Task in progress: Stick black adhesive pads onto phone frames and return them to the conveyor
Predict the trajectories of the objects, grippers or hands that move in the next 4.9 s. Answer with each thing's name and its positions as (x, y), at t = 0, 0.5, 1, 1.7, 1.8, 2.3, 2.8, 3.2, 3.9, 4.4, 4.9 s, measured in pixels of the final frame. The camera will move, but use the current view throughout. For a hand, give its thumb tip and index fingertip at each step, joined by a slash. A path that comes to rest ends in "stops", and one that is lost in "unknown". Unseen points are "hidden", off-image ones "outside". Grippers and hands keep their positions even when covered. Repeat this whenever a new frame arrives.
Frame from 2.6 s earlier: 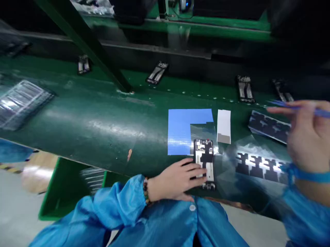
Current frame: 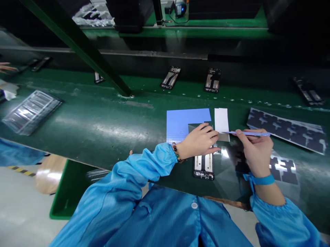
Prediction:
blue tweezers: (246, 133) (244, 133) (244, 133) (259, 124) (262, 106) (248, 87) (249, 87) (250, 86) (263, 113) (226, 120) (233, 134)
left hand: (220, 150)/(218, 138) (221, 149)/(219, 139) (221, 149)/(218, 137) (221, 149)/(218, 138) (221, 149)/(218, 138) (221, 149)/(217, 139) (220, 148)/(217, 140) (220, 148)/(217, 139) (219, 146)/(218, 134) (209, 145)/(207, 134) (205, 144)/(206, 135)
right hand: (237, 130)/(245, 132) (235, 130)/(242, 132) (235, 129)/(242, 132) (247, 119)/(258, 122) (248, 103)/(261, 105) (240, 89)/(251, 85) unknown

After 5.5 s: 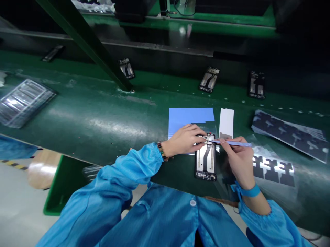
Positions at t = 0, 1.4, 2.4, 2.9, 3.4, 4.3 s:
blue tweezers: (230, 143) (251, 168) (226, 189) (292, 177) (282, 170) (266, 162)
black adhesive pad: (243, 164) (243, 164) (243, 164) (243, 164) (243, 164) (230, 150)
left hand: (205, 144)/(205, 142) (222, 153)/(221, 139) (196, 179)/(197, 177) (214, 181)/(214, 177) (234, 181)/(231, 167) (211, 149)/(214, 142)
right hand: (223, 139)/(229, 143) (244, 158)/(254, 164) (215, 181)/(221, 190) (287, 174)/(288, 175) (265, 163)/(274, 166) (256, 156)/(266, 163)

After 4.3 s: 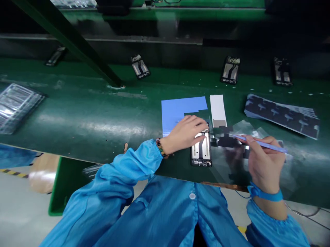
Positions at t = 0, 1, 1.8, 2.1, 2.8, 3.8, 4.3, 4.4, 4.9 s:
blue tweezers: (258, 143) (239, 138) (230, 138) (229, 138) (263, 132) (264, 72) (301, 99) (277, 109) (242, 99)
black phone frame: (201, 144) (201, 145) (200, 144) (200, 144) (201, 143) (228, 110) (213, 64) stops
black phone frame: (231, 70) (231, 70) (231, 70) (231, 70) (231, 70) (260, 68) (262, 81) (247, 95) (202, 138)
black adhesive pad: (224, 137) (209, 133) (202, 133) (201, 133) (203, 133) (235, 105) (214, 59) stops
left hand: (206, 137)/(208, 131) (199, 132)/(204, 125) (197, 132)/(202, 123) (198, 132)/(203, 123) (196, 131)/(206, 127) (204, 121)/(211, 115) (208, 79)/(212, 77) (214, 74)/(219, 76) (203, 129)/(207, 115)
right hand: (247, 138)/(258, 144) (229, 132)/(237, 139) (219, 132)/(228, 140) (219, 132)/(228, 140) (255, 125)/(257, 128) (245, 82)/(267, 72) (260, 102)/(283, 93) (239, 118)/(263, 106) (233, 95)/(224, 98)

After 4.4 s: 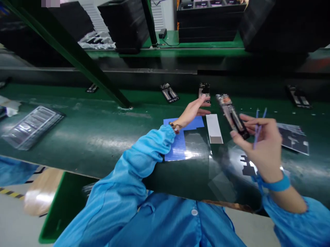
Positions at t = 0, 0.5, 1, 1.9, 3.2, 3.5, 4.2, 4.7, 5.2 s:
blue tweezers: (259, 128) (232, 119) (216, 125) (219, 140) (233, 134) (233, 134) (232, 134) (233, 134) (228, 174)
black phone frame: (233, 117) (200, 154) (202, 158) (202, 158) (203, 159) (203, 159) (203, 159) (203, 159) (203, 156)
left hand: (207, 99)/(211, 99) (201, 145)/(204, 132) (200, 146)/(202, 139) (198, 146)/(200, 138) (214, 155)/(211, 144) (214, 155)/(211, 143) (214, 154)/(211, 143) (214, 154)/(211, 143) (198, 183)/(197, 182)
right hand: (230, 135)/(248, 125) (224, 115)/(218, 117) (208, 124)/(215, 124) (210, 138)/(218, 141) (221, 131)/(229, 134) (221, 131)/(229, 134) (221, 132)/(229, 134) (223, 130)/(232, 133) (215, 173)/(224, 177)

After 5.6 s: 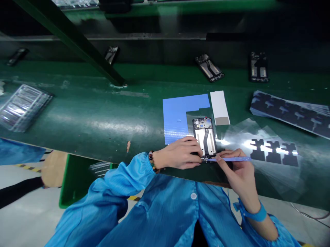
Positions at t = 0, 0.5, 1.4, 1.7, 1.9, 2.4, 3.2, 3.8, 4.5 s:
blue tweezers: (228, 159) (261, 152) (263, 136) (244, 131) (250, 131) (246, 132) (234, 132) stops
black adhesive pad: (257, 150) (257, 150) (227, 134) (213, 128) (219, 127) (216, 128) (206, 129) stops
left hand: (199, 164)/(200, 164) (215, 171)/(211, 163) (209, 129)/(209, 120) (202, 129)/(205, 122) (201, 128)/(206, 125) (202, 128)/(203, 123) (201, 128)/(205, 119) stops
right hand: (216, 156)/(225, 160) (255, 148)/(262, 150) (249, 133)/(263, 139) (232, 126)/(245, 133) (240, 125)/(252, 133) (235, 126)/(248, 134) (222, 128)/(234, 134) stops

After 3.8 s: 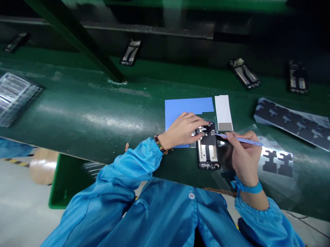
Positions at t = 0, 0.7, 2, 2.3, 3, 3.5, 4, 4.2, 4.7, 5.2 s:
blue tweezers: (239, 139) (239, 139) (285, 79) (274, 79) (253, 103) (253, 115) (228, 110) (225, 110) (237, 134) (231, 137)
black phone frame: (208, 146) (208, 147) (201, 165) (217, 144) (219, 63) stops
black phone frame: (245, 73) (245, 73) (273, 71) (269, 71) (228, 92) (212, 152) (204, 154) (205, 152) (205, 152) (208, 151)
black adhesive pad: (208, 134) (208, 134) (202, 154) (217, 136) (221, 57) stops
left hand: (202, 133)/(208, 125) (203, 133)/(208, 124) (198, 187)/(205, 182) (198, 146)/(213, 151) (224, 74)/(215, 81) (208, 140)/(210, 123) (204, 139)/(206, 131) (206, 138)/(207, 130) (204, 137)/(207, 130) (204, 138)/(204, 137)
right hand: (228, 134)/(239, 141) (228, 134)/(238, 140) (266, 82)/(275, 81) (256, 83)/(269, 77) (222, 116)/(240, 101) (245, 109)/(244, 105) (218, 106)/(224, 109) (214, 108)/(222, 111) (225, 130)/(235, 136) (220, 134)/(228, 139)

